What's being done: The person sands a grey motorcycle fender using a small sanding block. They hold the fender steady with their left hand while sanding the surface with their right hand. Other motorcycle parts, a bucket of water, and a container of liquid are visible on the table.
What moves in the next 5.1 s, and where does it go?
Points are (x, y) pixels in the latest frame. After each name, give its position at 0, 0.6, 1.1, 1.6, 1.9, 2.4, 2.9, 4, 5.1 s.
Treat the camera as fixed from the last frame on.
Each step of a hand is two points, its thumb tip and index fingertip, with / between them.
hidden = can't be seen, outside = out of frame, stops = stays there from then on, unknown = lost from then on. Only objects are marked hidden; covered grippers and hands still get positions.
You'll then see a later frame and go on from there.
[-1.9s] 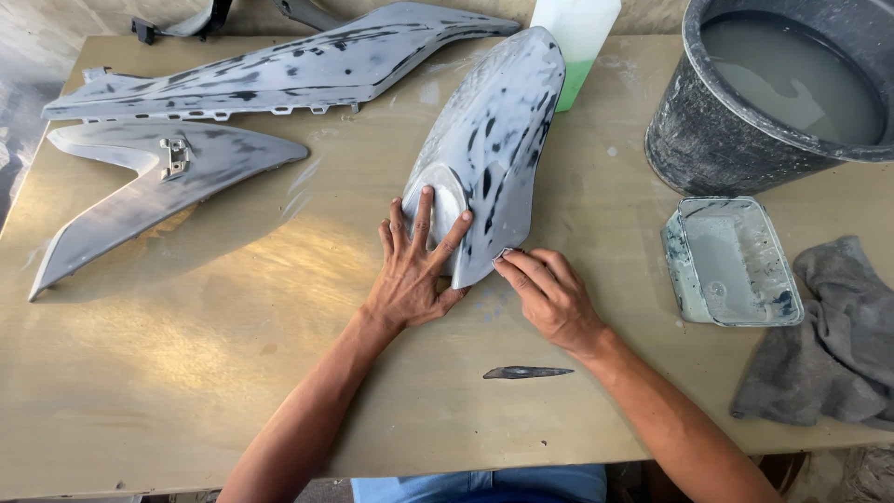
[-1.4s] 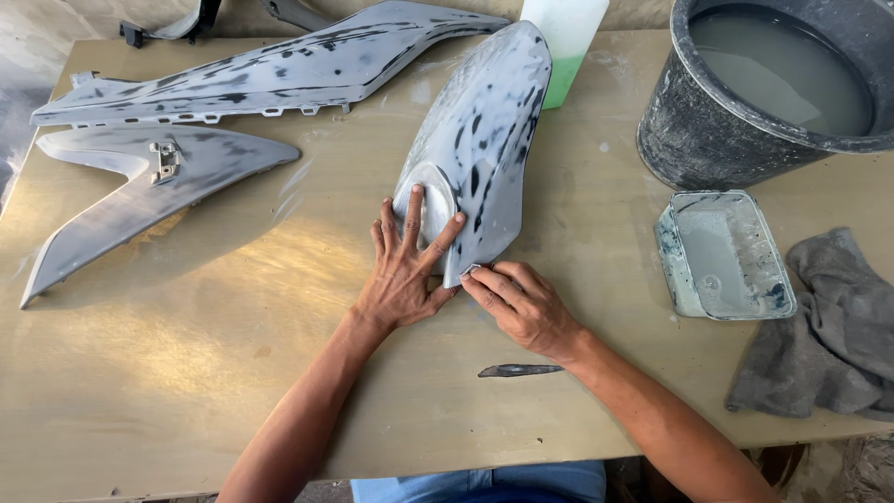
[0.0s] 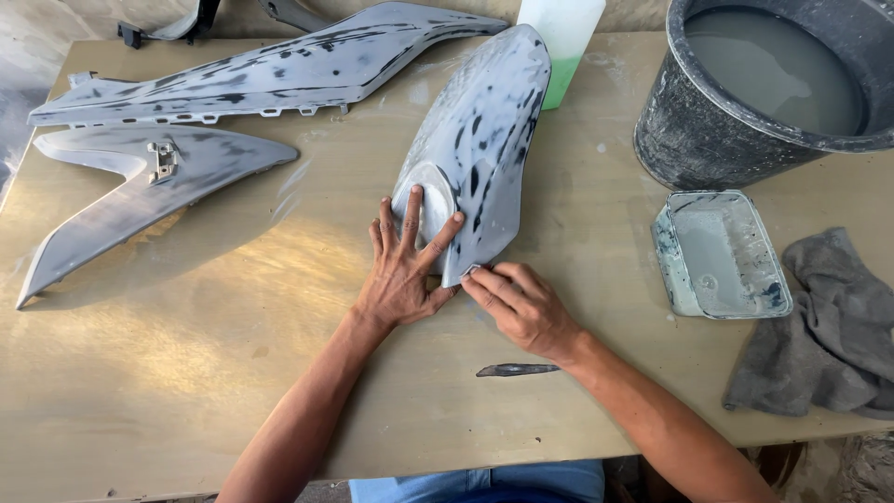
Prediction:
small sanding block: (471, 272) (490, 254) (471, 270) (502, 241) (488, 255) (491, 252) (470, 272) (471, 268) (502, 240)
right hand: (482, 286)/(460, 281) (500, 268)/(481, 262) (482, 282)/(462, 279) (513, 256)/(492, 249) (501, 267)/(484, 263) (503, 267)/(486, 260) (484, 284)/(461, 283) (485, 281)/(462, 275) (504, 252)/(491, 249)

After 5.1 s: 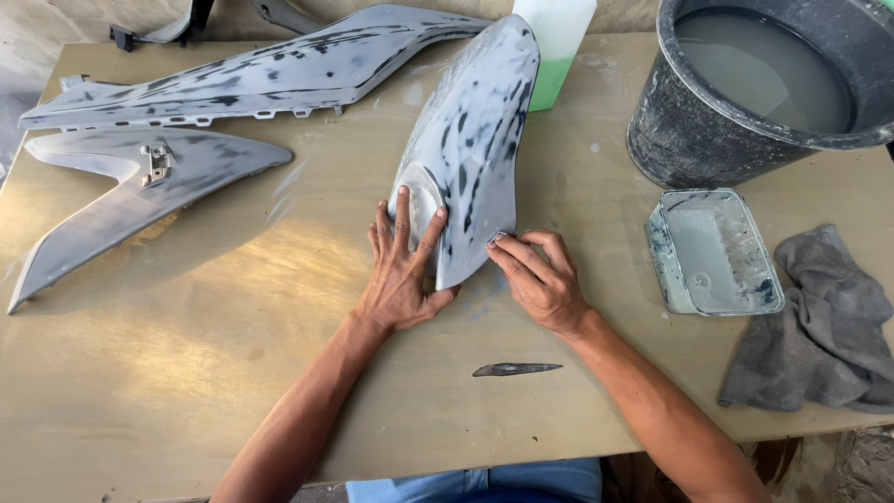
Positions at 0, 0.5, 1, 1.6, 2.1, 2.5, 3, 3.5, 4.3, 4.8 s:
small sanding block: (496, 239) (487, 249) (477, 249) (491, 240) (468, 259) (460, 266) (497, 240) (468, 259) (492, 242) (480, 248)
right hand: (498, 251)/(485, 248) (495, 260)/(477, 255) (490, 265)/(465, 256) (505, 257)/(479, 246) (479, 276)/(455, 271) (466, 286)/(445, 277) (500, 262)/(483, 248) (476, 279)/(455, 273) (496, 257)/(476, 251) (491, 264)/(468, 256)

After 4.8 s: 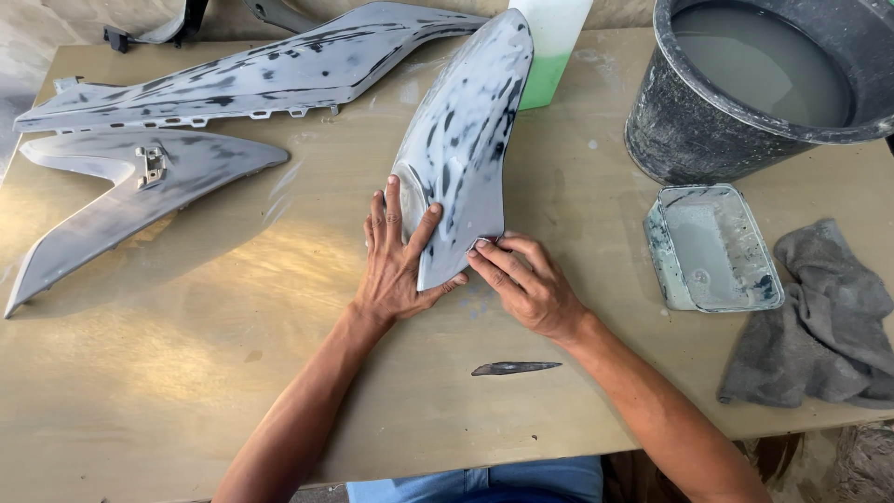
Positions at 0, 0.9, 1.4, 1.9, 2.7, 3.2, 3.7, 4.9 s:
small sanding block: (479, 245) (492, 239) (504, 226) (494, 241) (497, 237) (502, 228) (495, 247) (494, 245)
right hand: (491, 261)/(468, 253) (504, 259)/(481, 247) (520, 246)/(490, 231) (512, 257)/(483, 248) (514, 255)/(486, 244) (518, 243)/(492, 231) (512, 263)/(482, 251) (516, 252)/(489, 243)

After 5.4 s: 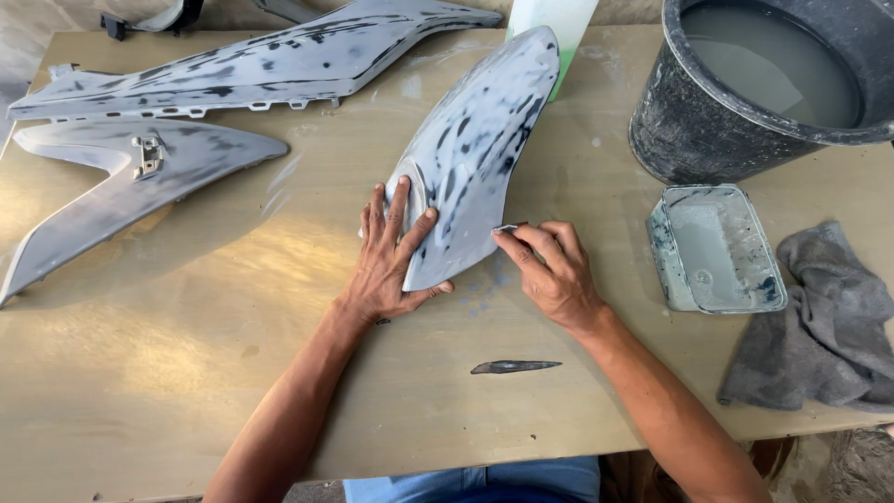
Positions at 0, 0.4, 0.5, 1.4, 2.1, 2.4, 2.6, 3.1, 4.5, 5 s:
small sanding block: (504, 229) (488, 248) (489, 247) (491, 247) (500, 231) (498, 235) (490, 250) (498, 238) (499, 233) (487, 249)

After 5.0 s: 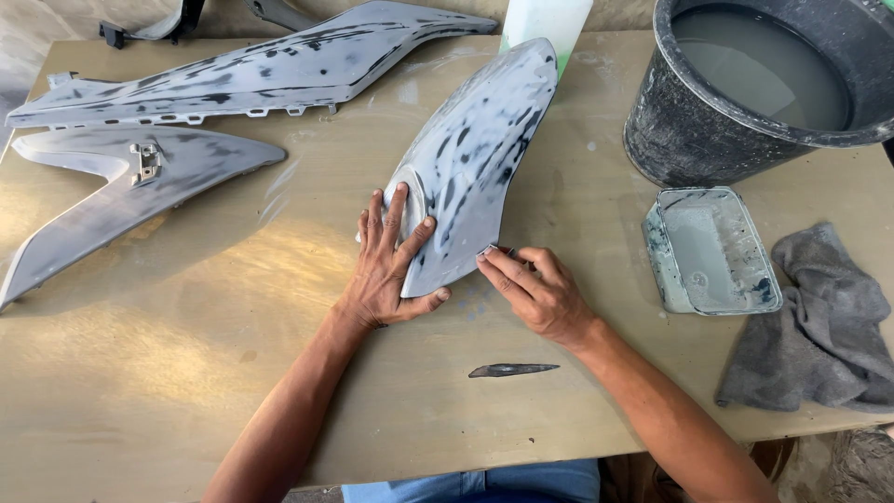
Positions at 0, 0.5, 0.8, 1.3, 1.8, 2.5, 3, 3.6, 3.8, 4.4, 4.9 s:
small sanding block: (486, 251) (497, 239) (500, 235) (488, 246) (484, 251) (477, 255) (491, 240) (495, 238) (481, 255) (480, 258) (494, 246)

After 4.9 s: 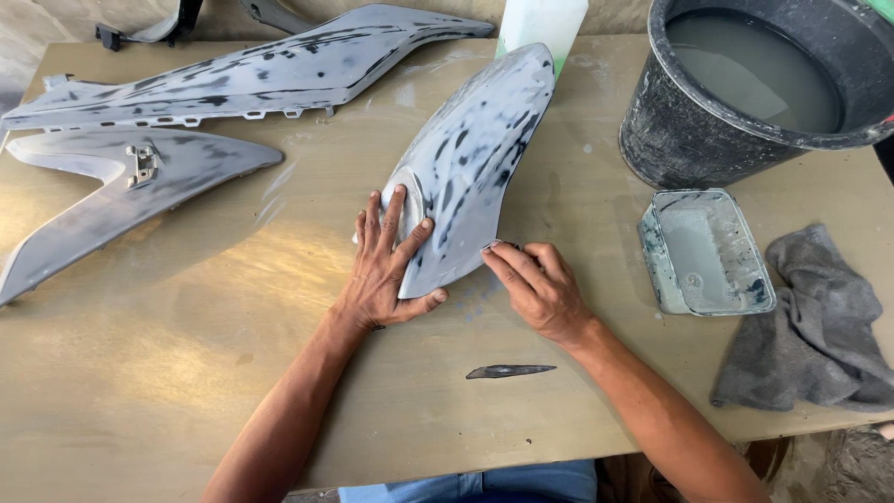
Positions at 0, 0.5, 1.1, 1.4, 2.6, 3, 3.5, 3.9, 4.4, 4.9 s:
small sanding block: (490, 246) (468, 262) (484, 245) (481, 245) (478, 258) (484, 255) (482, 260) (479, 261) (495, 233) (481, 260)
right hand: (502, 265)/(478, 255) (488, 274)/(459, 269) (495, 266)/(471, 257) (494, 263)/(469, 255) (500, 269)/(472, 262) (499, 269)/(475, 261) (498, 272)/(473, 266) (500, 271)/(474, 265) (507, 259)/(481, 248) (500, 272)/(475, 265)

